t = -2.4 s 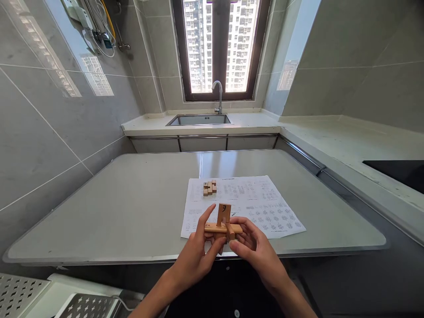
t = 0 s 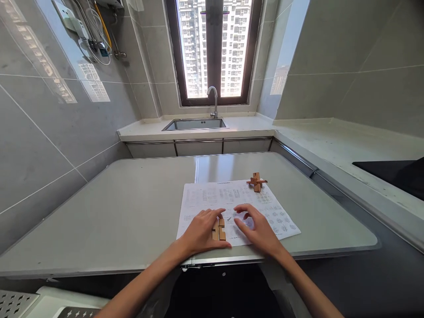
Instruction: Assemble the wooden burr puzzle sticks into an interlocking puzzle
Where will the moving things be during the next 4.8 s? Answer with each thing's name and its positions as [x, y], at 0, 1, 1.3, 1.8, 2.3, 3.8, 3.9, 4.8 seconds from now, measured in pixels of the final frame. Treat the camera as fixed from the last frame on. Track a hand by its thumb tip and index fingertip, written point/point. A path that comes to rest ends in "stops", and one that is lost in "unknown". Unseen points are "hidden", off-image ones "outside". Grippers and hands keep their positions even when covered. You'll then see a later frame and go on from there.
light notched wooden stick: [214, 230] [203, 236] [201, 236] [202, 236] [202, 235] [198, 228] [198, 226] [215, 215]
light notched wooden stick: [222, 229] [221, 237] [208, 239] stops
left hand: [233, 251]/[228, 212] [211, 248]/[210, 223] [212, 251]/[209, 224] [211, 250]/[209, 224] [211, 247]/[208, 223] [207, 238]/[201, 218] [208, 236]/[201, 215] [211, 226]/[214, 222]
right hand: [237, 219]/[235, 212] [212, 250]/[212, 224] [219, 237]/[219, 216] [225, 236]/[224, 213] [217, 237]/[220, 213] [223, 231]/[223, 227] [219, 235]/[220, 228] [214, 229]/[214, 222]

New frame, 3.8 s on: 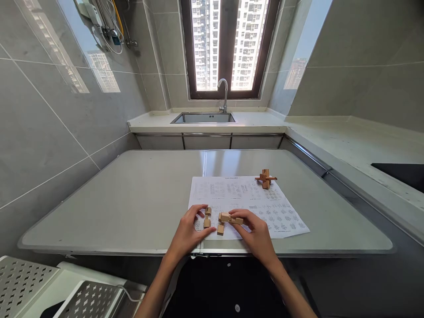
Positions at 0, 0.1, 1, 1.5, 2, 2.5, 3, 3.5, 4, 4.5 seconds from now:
light notched wooden stick: [207, 217] [208, 216] [226, 205] [218, 216] [218, 216] [212, 201] [215, 207] [218, 211] [215, 222] [219, 220]
light notched wooden stick: [231, 218] [230, 220] [225, 214] [228, 207] [227, 202] [229, 199] [215, 210] [216, 211] [214, 215] [216, 216]
left hand: [214, 228]/[208, 208] [215, 226]/[209, 206] [220, 216]/[222, 213] [221, 213]/[217, 213] [218, 210]/[224, 221] [211, 203]/[213, 208] [221, 216]/[214, 196] [225, 225]/[220, 205] [216, 213]/[218, 210] [221, 222]/[221, 212]
right hand: [231, 222]/[231, 219] [228, 225]/[228, 219] [223, 220]/[223, 213] [224, 217]/[224, 211] [227, 214]/[225, 207] [234, 204]/[230, 201] [225, 208]/[220, 208] [226, 207]/[225, 215] [219, 214]/[221, 220] [222, 210]/[225, 221]

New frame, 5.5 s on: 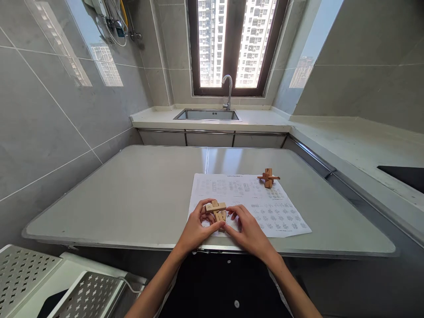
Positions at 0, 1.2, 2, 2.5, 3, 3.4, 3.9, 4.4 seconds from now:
light notched wooden stick: [217, 211] [216, 211] [218, 212] [221, 217] [222, 220] [223, 220] [223, 221] [254, 197]
light notched wooden stick: [215, 207] [215, 206] [216, 208] [218, 211] [218, 215] [218, 215] [220, 220] [251, 196]
light notched wooden stick: [222, 227] [237, 218] [229, 213] [226, 214] [225, 220] [223, 218] [226, 223] [255, 200]
left hand: [224, 222]/[216, 202] [223, 221]/[214, 200] [224, 223]/[216, 201] [228, 231]/[222, 206] [229, 234]/[225, 210] [229, 235]/[225, 209] [226, 235]/[228, 209] [220, 221]/[220, 212]
right hand: [223, 223]/[225, 213] [236, 204]/[234, 209] [227, 216]/[229, 209] [230, 217]/[224, 211] [229, 223]/[222, 217] [231, 214]/[227, 215] [231, 213]/[235, 230] [261, 191]/[263, 199]

